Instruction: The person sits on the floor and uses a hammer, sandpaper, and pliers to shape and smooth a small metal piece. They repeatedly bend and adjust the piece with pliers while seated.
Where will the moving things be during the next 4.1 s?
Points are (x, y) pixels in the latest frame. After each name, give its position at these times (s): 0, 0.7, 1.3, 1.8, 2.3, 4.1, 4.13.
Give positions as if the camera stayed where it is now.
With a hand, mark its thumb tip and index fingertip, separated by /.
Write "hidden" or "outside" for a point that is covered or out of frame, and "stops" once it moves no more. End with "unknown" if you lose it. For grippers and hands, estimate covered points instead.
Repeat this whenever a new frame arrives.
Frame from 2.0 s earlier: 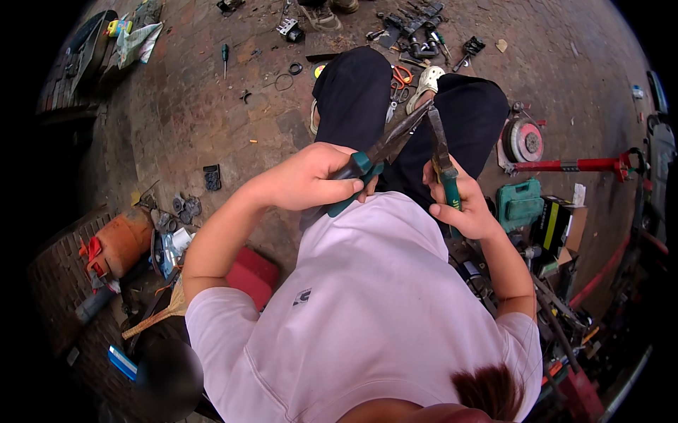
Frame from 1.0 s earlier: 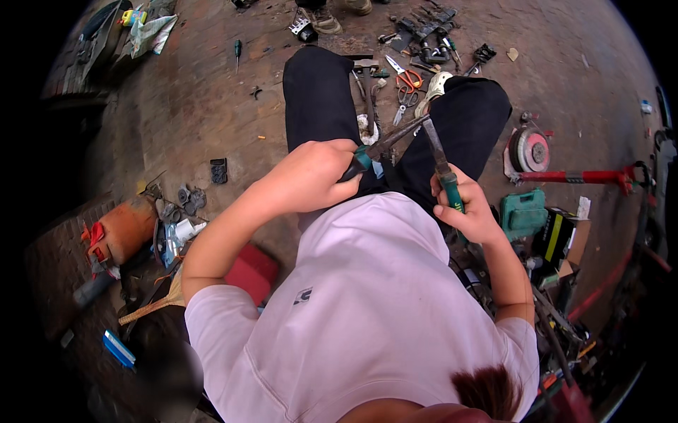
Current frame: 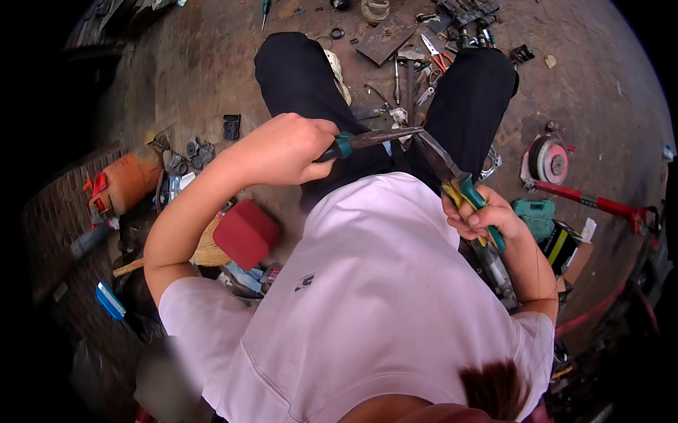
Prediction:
green and black long-nose pliers: (351, 143) (357, 127) (405, 116) (404, 117) (401, 114) (395, 103) (395, 103)
green and yellow combination pliers: (461, 186) (469, 168) (456, 136) (451, 126) (457, 119) stops
small metal piece: (420, 130) (431, 100) (451, 69) (445, 65) (440, 67) (431, 57) (431, 57)
left hand: (324, 162)/(315, 151) (338, 150)/(347, 145) (406, 139)/(416, 139) (404, 134)/(419, 151) (401, 131)/(377, 159) (388, 128)/(367, 133) (388, 128)/(367, 133)
right hand: (474, 221)/(474, 226) (465, 218)/(475, 213) (432, 168)/(444, 172) (434, 145)/(440, 147) (445, 132)/(451, 133) (442, 140)/(452, 138) (443, 137)/(454, 136)

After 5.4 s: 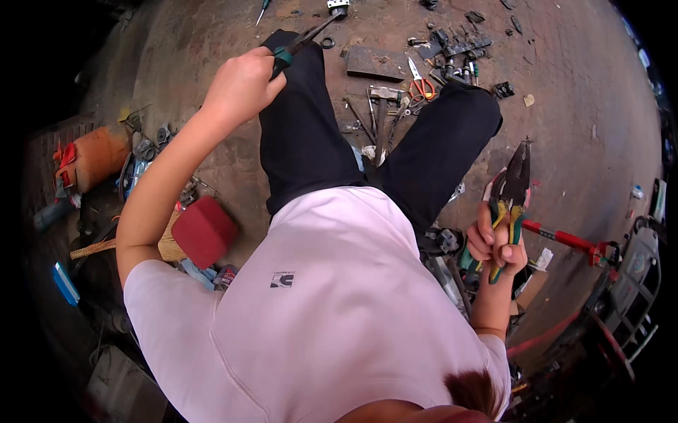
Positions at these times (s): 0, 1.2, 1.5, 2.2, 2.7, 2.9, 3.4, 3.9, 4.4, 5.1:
green and black long-nose pliers: (287, 53) (365, 146) (364, 143) (363, 140) (363, 136) (365, 135) (359, 139) (359, 91) (383, 111) (377, 136)
green and yellow combination pliers: (509, 207) (454, 194) (454, 189) (452, 185) (449, 180) (448, 176) (443, 174) (445, 161) (464, 183) (452, 160)
small metal piece: (528, 141) (437, 123) (435, 119) (430, 116) (427, 111) (427, 108) (422, 109) (427, 100) (436, 98) (450, 95)
left hand: (282, 72)/(263, 74) (342, 175)/(343, 173) (343, 173)/(339, 172) (342, 170)/(342, 170) (341, 163)/(341, 156) (351, 159)/(332, 154) (343, 165)/(335, 159) (349, 107)/(343, 91) (367, 136)/(369, 133) (375, 161)/(377, 164)
right hand: (508, 254)/(503, 258) (444, 223)/(454, 220) (445, 219)/(455, 217) (442, 217)/(455, 213) (443, 209)/(453, 207) (439, 205)/(451, 203) (436, 198)/(448, 198) (443, 197)/(445, 204) (462, 230)/(464, 230) (431, 184)/(433, 177)

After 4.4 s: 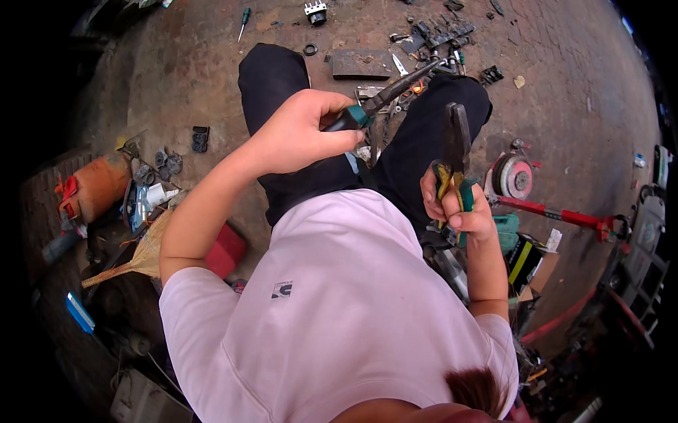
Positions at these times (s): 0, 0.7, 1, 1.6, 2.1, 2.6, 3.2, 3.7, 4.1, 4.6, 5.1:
green and black long-nose pliers: (363, 112) (359, 139) (363, 134) (353, 138) (349, 147) (355, 135) (346, 139) (346, 142) (358, 108) (391, 85) (378, 110)
green and yellow combination pliers: (454, 174) (441, 152) (438, 145) (434, 147) (428, 168) (424, 156) (425, 155) (438, 170) (438, 149) (442, 121) (440, 137)
small metal piece: (416, 92) (428, 86) (422, 82) (410, 93) (413, 100) (407, 92) (401, 95) (408, 99) (416, 88) (432, 45) (430, 44)
left hand: (350, 139)/(352, 136) (359, 164)/(362, 166) (362, 159)/(354, 161) (339, 157)/(330, 151) (332, 166)/(330, 156) (342, 161)/(337, 157) (332, 164)/(323, 159) (328, 159)/(331, 152) (348, 124)/(341, 113) (387, 106)/(394, 108) (370, 135)/(384, 135)
right hand: (457, 223)/(460, 222) (423, 179)/(423, 172) (426, 168)/(429, 152) (429, 169)/(434, 150) (416, 194)/(425, 196) (412, 187)/(423, 189) (419, 183)/(426, 180) (471, 200)/(465, 221) (463, 176)/(461, 204) (427, 145)/(434, 142) (423, 163)/(430, 156)

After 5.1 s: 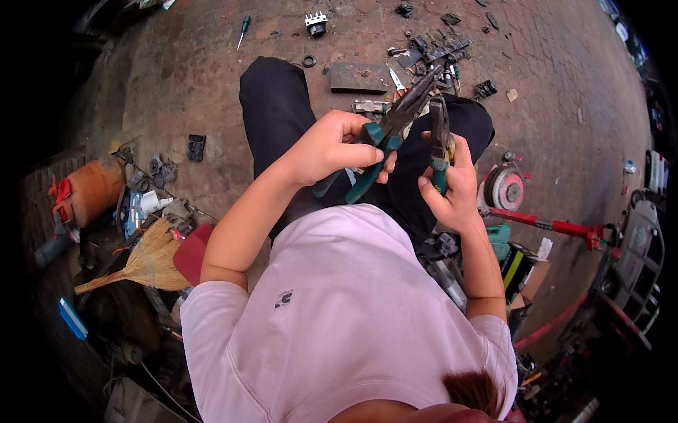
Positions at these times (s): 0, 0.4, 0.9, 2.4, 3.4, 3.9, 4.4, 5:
green and black long-nose pliers: (386, 132) (364, 128) (367, 149) (375, 114) (353, 122) (330, 110) (312, 67) (337, 87)
green and yellow combination pliers: (441, 157) (443, 155) (478, 105) (429, 115) (424, 129) (402, 127) (357, 99) (346, 80)
small metal piece: (439, 70) (410, 60) (427, 101) (391, 132) (395, 137) (367, 120) (340, 73) hidden
left hand: (378, 156)/(390, 156) (360, 153)/(373, 153) (355, 169)/(358, 154) (378, 131)/(373, 119) (389, 139)/(396, 136) (360, 119)/(369, 124) (334, 70)/(341, 78) (356, 105)/(356, 110)
right hand: (424, 182)/(431, 175) (420, 180)/(413, 170) (411, 117)/(424, 107) (401, 137)/(391, 133) (393, 145)/(393, 142) (382, 139)/(384, 144) (347, 109)/(360, 111) (348, 87)/(338, 98)

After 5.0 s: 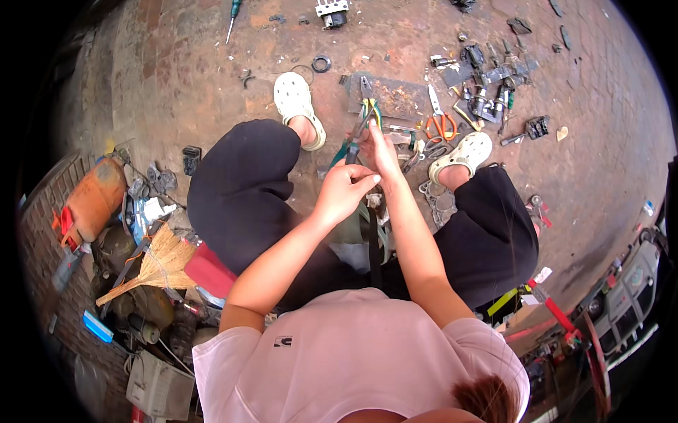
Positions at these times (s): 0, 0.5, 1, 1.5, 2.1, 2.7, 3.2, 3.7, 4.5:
green and black long-nose pliers: (353, 143) (363, 145) (390, 127) (397, 123) (427, 161) (443, 307) (439, 335) (418, 335) (377, 310)
green and yellow combination pliers: (370, 105) (369, 106) (369, 106) (372, 107) (394, 151) (391, 318) (397, 368) (375, 373) (368, 323)
small metal piece: hidden hidden hidden hidden hidden hidden (383, 379) (369, 337) (350, 252)
left hand: (375, 180)/(374, 180) (383, 193)/(380, 188) (387, 190)/(385, 188) (387, 200)/(390, 199) (368, 155)/(371, 146) (380, 323)/(389, 310) (371, 379)/(376, 372) (364, 344)/(373, 331) (345, 251)/(346, 249)
right hand: (370, 123)/(356, 131) (359, 153)/(343, 162) (378, 120)/(378, 126) (378, 123)/(393, 133) (401, 166)/(410, 178) (406, 306)/(420, 302) (401, 336)/(411, 325) (392, 347)/(397, 334) (380, 301)/(375, 301)

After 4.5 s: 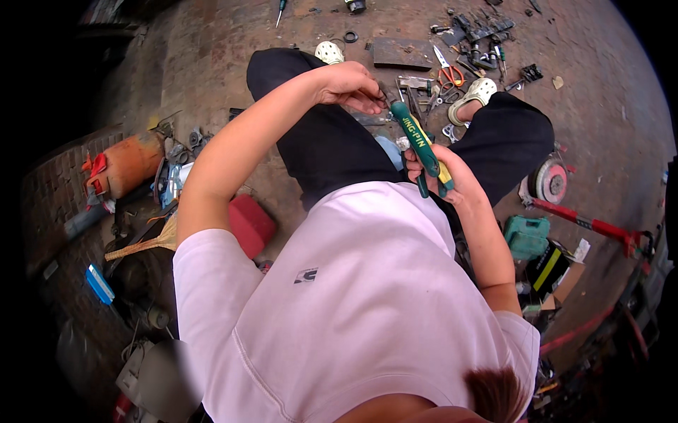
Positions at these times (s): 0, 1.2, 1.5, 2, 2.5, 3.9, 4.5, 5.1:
green and black long-nose pliers: (417, 167) (451, 126) (444, 123) (453, 142) (441, 144) (437, 105) (460, 112) (454, 127)
green and yellow combination pliers: (407, 122) (421, 108) (415, 103) (396, 88) (381, 90) (405, 100) (428, 107) (411, 98)
small metal piece: (383, 97) (405, 65) (424, 98) (409, 84) (407, 86) hidden hidden hidden
left hand: (379, 93)/(380, 97) (396, 66)/(399, 64) (419, 99)/(423, 98) (399, 85)/(405, 83) (400, 87)/(398, 82) (411, 110)/(407, 109) (431, 136)/(435, 131) (422, 129)/(422, 126)
right hand: (418, 148)/(414, 155) (427, 147)/(430, 141) (423, 136)/(421, 143) (437, 157)/(446, 148) (429, 158)/(446, 152) (442, 108)/(428, 135) (442, 125)/(437, 131) (435, 136)/(449, 141)

